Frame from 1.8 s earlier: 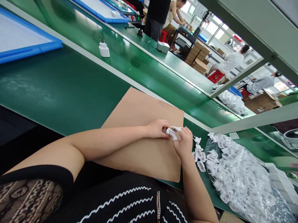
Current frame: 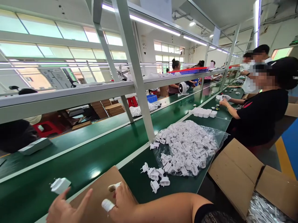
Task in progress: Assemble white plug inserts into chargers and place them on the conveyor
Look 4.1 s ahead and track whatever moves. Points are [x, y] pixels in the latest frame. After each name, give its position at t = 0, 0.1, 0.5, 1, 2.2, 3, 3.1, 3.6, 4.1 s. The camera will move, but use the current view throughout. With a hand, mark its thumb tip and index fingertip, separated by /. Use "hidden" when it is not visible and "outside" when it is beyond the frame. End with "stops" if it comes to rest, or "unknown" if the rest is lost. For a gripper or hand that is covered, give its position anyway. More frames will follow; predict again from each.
white charger body: hidden hidden [131, 141] [131, 141] [131, 141] [109, 157] [106, 159] outside outside
white plug insert: hidden hidden hidden hidden [125, 176] [115, 189] [116, 183] [109, 190] [101, 208]
left hand: [92, 190]/[75, 187] [96, 197]/[84, 190] [102, 205]/[101, 197] [103, 205]/[104, 197] [102, 202]/[104, 196] [119, 157]/[114, 152] [118, 157]/[112, 154] [112, 205]/[106, 200] [110, 215]/[108, 213]
right hand: [104, 210]/[109, 193] [105, 208]/[109, 194] [107, 204]/[110, 196] [108, 202]/[111, 193] [128, 177]/[122, 177] [112, 191]/[109, 188] [111, 185]/[112, 181] [104, 193]/[109, 183] [103, 208]/[100, 203]

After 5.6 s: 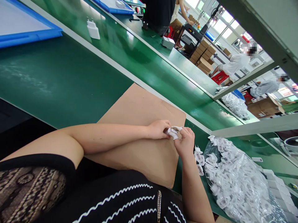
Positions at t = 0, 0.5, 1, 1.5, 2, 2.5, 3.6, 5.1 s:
white plug insert: [172, 132] [173, 133] [173, 130] [174, 126] [170, 133] [171, 134] [164, 132] [172, 124]
left hand: [171, 138]/[169, 135] [171, 139]/[169, 135] [172, 138]/[170, 134] [175, 129]/[176, 131] [175, 124]/[178, 133] [173, 128]/[177, 134] [176, 120]/[174, 137] [175, 135]/[177, 127]
right hand: [175, 133]/[173, 130] [173, 133]/[171, 129] [172, 132]/[176, 126] [175, 132]/[177, 127] [174, 138]/[179, 133] [173, 139]/[179, 134] [173, 141]/[178, 138] [175, 132]/[178, 128]

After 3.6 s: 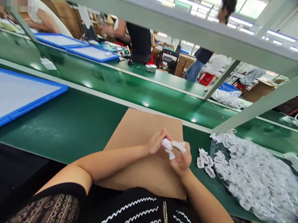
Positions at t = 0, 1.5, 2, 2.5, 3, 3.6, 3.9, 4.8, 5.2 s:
white charger body: [166, 144] [170, 135] [163, 113] [158, 104] [154, 101] stops
white plug insert: [167, 144] [173, 134] [165, 112] [159, 101] [155, 98] stops
white charger body: hidden [217, 126] [217, 126] [217, 126] [217, 126] [217, 126] [217, 126] [217, 126] [175, 114]
white plug insert: hidden hidden hidden hidden hidden hidden hidden [207, 154] [207, 141]
left hand: [166, 129]/[171, 144] [173, 142]/[174, 135] [168, 118]/[167, 113] [164, 108]/[160, 98] [166, 133]/[167, 128] [167, 136]/[168, 133] [167, 137]/[169, 134] [164, 133]/[166, 129] [168, 115]/[166, 108]
right hand: [171, 148]/[172, 143] [173, 140]/[175, 135] [174, 137]/[176, 133] [173, 138]/[174, 133] [174, 138]/[176, 133] [197, 158]/[202, 152] [206, 170]/[209, 165] [209, 158]/[206, 153] [206, 145]/[209, 143]

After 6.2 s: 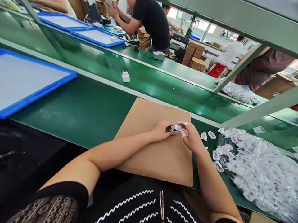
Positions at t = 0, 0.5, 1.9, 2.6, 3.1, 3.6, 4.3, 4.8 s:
white charger body: [173, 128] [174, 130] [172, 130] [187, 131] [201, 122] [224, 109] stops
white plug insert: [178, 128] [180, 126] [176, 130] [171, 121] [154, 104] [129, 78] stops
white charger body: [259, 129] [259, 129] [259, 129] [259, 129] [259, 129] [259, 129] [201, 111] [189, 120]
white plug insert: hidden hidden hidden hidden [185, 135] [184, 133] [174, 143] [183, 135]
left hand: [175, 134]/[175, 128] [175, 135]/[172, 130] [174, 135]/[174, 132] [175, 127]/[171, 121] unknown
right hand: [181, 130]/[178, 124] [181, 127]/[182, 123] [179, 131]/[173, 127] [202, 144]/[202, 138] [185, 136]/[184, 133] [184, 141]/[182, 132] [176, 146]/[174, 139] [183, 137]/[182, 132]

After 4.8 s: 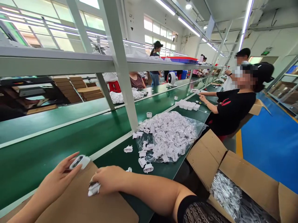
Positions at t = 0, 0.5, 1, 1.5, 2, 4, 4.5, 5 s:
white charger body: [102, 155] [75, 214] [71, 212] [75, 209] [76, 210] hidden outside outside
white plug insert: [94, 189] [97, 178] [109, 172] [115, 174] [108, 181] hidden outside outside
white charger body: [149, 115] [149, 115] [149, 115] [149, 115] [149, 115] [149, 115] [126, 134] [84, 170]
white plug insert: hidden hidden hidden hidden hidden [102, 176] [97, 185] [96, 165]
right hand: [93, 192]/[91, 186] [92, 187]/[85, 178] [70, 198]/[77, 191] [61, 212]/[61, 199] [66, 215]/[60, 214] [100, 177]/[106, 166] [97, 189]/[96, 177] [85, 175]/[92, 165]

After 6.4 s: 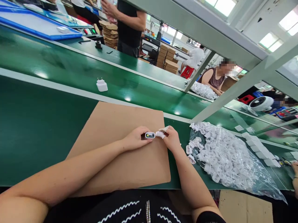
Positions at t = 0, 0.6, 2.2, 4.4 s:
white plug insert: [159, 134] [149, 135] [149, 135] hidden
right hand: [157, 132]/[158, 130] [151, 135]/[147, 133] [175, 144]/[172, 137] unknown

